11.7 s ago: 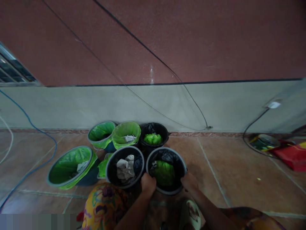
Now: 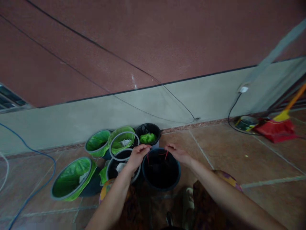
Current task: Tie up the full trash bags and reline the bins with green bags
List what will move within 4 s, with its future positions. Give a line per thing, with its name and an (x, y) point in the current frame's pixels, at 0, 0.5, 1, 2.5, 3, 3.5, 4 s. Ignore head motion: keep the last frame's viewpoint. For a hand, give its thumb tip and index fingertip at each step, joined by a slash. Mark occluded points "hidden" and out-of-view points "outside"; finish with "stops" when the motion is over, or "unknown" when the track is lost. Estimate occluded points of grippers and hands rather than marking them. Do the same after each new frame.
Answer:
left hand: (151, 145)/(151, 147) (156, 138)/(158, 138) (152, 143)/(154, 142) (157, 152)/(160, 156) (162, 158)/(165, 155) (168, 161)/(167, 165) (166, 158)/(168, 162)
right hand: (164, 145)/(164, 149) (159, 150)/(159, 147) (157, 147)/(156, 153) unknown

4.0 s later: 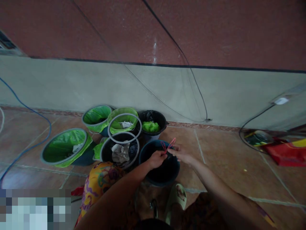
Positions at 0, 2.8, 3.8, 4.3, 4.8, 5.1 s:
left hand: (167, 156)/(168, 160) (159, 153)/(163, 155) (144, 150)/(147, 151) (166, 148)/(167, 151) (161, 151)/(164, 153) (157, 147)/(160, 149)
right hand: (168, 150)/(168, 149) (167, 160)/(164, 163) (172, 152)/(168, 153) (164, 151)/(162, 153) (164, 149)/(164, 150) (169, 152)/(169, 156)

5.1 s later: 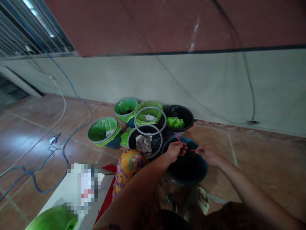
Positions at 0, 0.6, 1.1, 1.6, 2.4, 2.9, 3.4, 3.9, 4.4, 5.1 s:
left hand: (184, 143)/(187, 146) (190, 148)/(188, 154) (188, 146)/(187, 153) (185, 144)/(186, 149) (189, 143)/(185, 147) (182, 144)/(182, 146) (182, 143)/(184, 145) (183, 149)/(185, 147) (181, 148)/(182, 151) (177, 159)/(177, 144)
right hand: (197, 151)/(196, 155) (193, 142)/(185, 137) (188, 151)/(182, 143) (185, 149)/(184, 144) (186, 148)/(184, 142) (187, 147)/(180, 146) (188, 148)/(183, 148) (186, 150)/(187, 149) (190, 152)/(185, 149) (191, 161)/(190, 145)

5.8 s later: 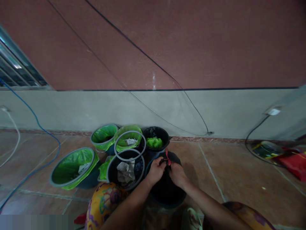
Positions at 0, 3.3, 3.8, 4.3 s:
black trash bag with red drawstring: (166, 182) (176, 144) stops
empty green bin liner: (105, 169) (98, 143) (109, 148) (130, 156)
left hand: (165, 163)/(168, 163) (114, 178)/(113, 177) (105, 168)/(105, 161) (130, 169)/(129, 169)
right hand: (170, 169)/(165, 166) (105, 126)/(106, 124) unknown

